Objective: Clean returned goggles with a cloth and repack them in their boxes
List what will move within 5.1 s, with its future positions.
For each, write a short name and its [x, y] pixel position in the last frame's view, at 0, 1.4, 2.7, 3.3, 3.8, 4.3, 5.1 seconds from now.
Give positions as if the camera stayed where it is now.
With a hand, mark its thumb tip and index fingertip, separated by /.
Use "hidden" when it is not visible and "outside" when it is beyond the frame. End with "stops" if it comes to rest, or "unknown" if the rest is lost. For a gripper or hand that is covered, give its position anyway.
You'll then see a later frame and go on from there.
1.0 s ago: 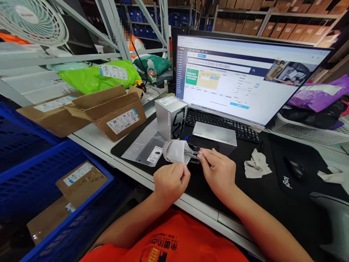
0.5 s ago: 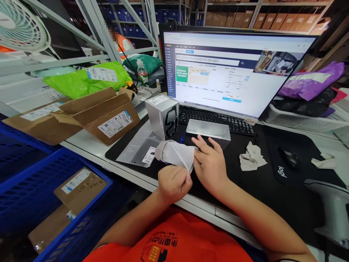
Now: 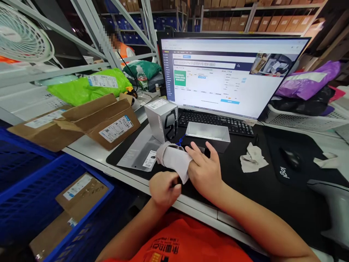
grey cloth pouch with blue drawstring: [174, 159] [177, 162] [177, 156] [175, 167] [183, 153] [183, 151] [185, 162]
left hand: [173, 179]/[177, 175] [180, 155]/[183, 156] [187, 177]/[190, 183] [183, 187]/[184, 194] [179, 185]/[178, 181] [190, 189]/[186, 173] [182, 186]/[179, 198]
right hand: [191, 162]/[187, 166] [187, 165]/[181, 163] [194, 158]/[189, 156] [191, 164]/[184, 166] [200, 153]/[193, 153] [201, 153]/[195, 153] [216, 150]/[208, 153]

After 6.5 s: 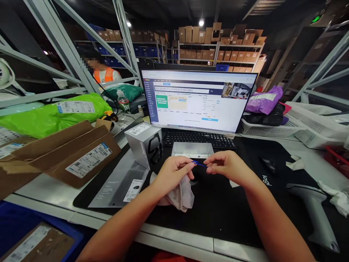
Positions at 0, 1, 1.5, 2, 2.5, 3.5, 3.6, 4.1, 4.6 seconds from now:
grey cloth pouch with blue drawstring: [177, 193] [176, 197] [179, 200] [178, 201] [177, 200] [176, 200] [176, 200] [174, 198] [176, 196]
left hand: [197, 165]/[197, 169] [191, 166]/[193, 177] [199, 178]/[196, 169] [199, 171]/[199, 173] [197, 171]/[196, 173] [196, 170]/[198, 175] [196, 170]/[197, 174] [196, 169]/[194, 182] [193, 172]/[191, 186]
right hand: [206, 171]/[204, 166] [197, 168]/[195, 169] [203, 167]/[198, 161] [200, 172]/[198, 172] [198, 172]/[196, 169] [202, 168]/[197, 170] [202, 166]/[198, 170] [205, 165]/[204, 168] [204, 161]/[202, 165]

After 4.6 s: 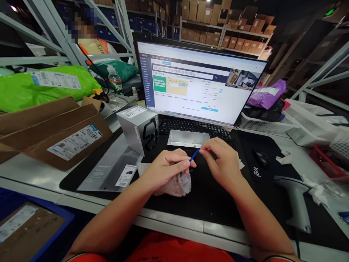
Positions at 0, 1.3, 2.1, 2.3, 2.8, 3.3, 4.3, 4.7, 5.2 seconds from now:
grey cloth pouch with blue drawstring: [172, 183] [165, 183] [164, 180] [167, 184] [170, 186] [166, 183] [164, 178] [163, 175] [168, 181]
left hand: [192, 160]/[188, 175] [186, 163]/[187, 165] [186, 164]/[188, 167] [191, 164]/[189, 166] [188, 165]/[184, 167] [185, 160]/[184, 163] [174, 149]/[172, 154] [170, 147]/[169, 150] [181, 159]/[179, 164]
right hand: [203, 151]/[201, 154] [187, 160]/[187, 164] [191, 171]/[187, 154] [194, 174]/[188, 161] [185, 172]/[184, 167] [187, 160]/[187, 164] [200, 153]/[196, 154] [190, 165]/[189, 140] [189, 163]/[189, 164]

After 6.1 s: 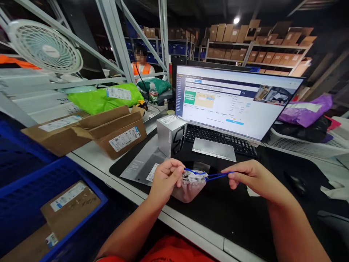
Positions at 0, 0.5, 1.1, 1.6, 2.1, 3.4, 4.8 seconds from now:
grey cloth pouch with blue drawstring: [189, 186] [183, 187] [191, 203] [198, 196] [198, 192] [205, 198] [216, 195]
left hand: [183, 164]/[183, 169] [168, 155]/[168, 160] [242, 192]/[246, 158] [252, 164]/[244, 168] [238, 156]/[232, 163] [245, 158]/[239, 168] [230, 144]/[233, 149]
right hand: [225, 175]/[219, 173] [239, 186]/[237, 195] [230, 166]/[222, 170] [253, 158]/[251, 158] [250, 161]/[249, 157] [240, 164]/[241, 164] [244, 158]/[239, 158]

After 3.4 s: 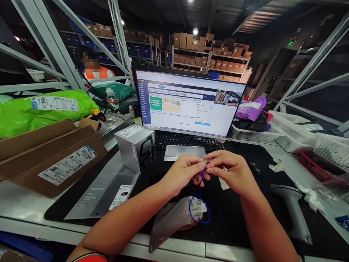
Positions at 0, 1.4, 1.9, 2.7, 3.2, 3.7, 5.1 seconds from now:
grey cloth pouch with blue drawstring: [176, 218] [186, 213] [187, 213] [186, 209] [195, 211] [193, 211] [189, 207]
left hand: [210, 163]/[208, 173] [195, 152]/[199, 156] [199, 177]/[204, 177] [201, 166]/[202, 170] [203, 168]/[211, 159] [203, 167]/[205, 166] [207, 167]/[206, 167]
right hand: [207, 169]/[208, 169] [210, 163]/[204, 164] [197, 177]/[189, 179] [202, 162]/[207, 153] [207, 161]/[208, 155] [211, 176]/[205, 149] [222, 157]/[218, 155]

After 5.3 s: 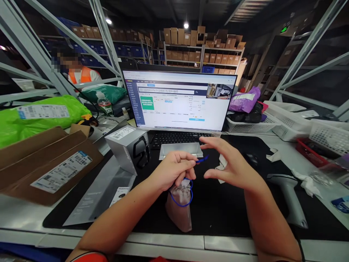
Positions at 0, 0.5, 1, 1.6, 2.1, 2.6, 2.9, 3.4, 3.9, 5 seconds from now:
grey cloth pouch with blue drawstring: [179, 206] [179, 207] [179, 207] [189, 209] [193, 200] [204, 198] [221, 203] [209, 197] [209, 173] [188, 182]
left hand: [198, 162]/[198, 164] [202, 171]/[199, 174] [205, 169]/[202, 172] [194, 195]/[195, 181] [165, 198]/[167, 203] [177, 243]/[179, 249] [199, 225]/[202, 229] [199, 196]/[203, 197] [167, 199]/[169, 188] [176, 192]/[178, 182]
right hand: [203, 172]/[198, 145] [215, 163]/[208, 164] [216, 158]/[212, 160] [217, 145]/[216, 146] [230, 139]/[228, 139] [228, 142]/[228, 142] [233, 156]/[232, 155] [213, 210]/[196, 180] [218, 173]/[211, 172] [210, 169]/[201, 148]

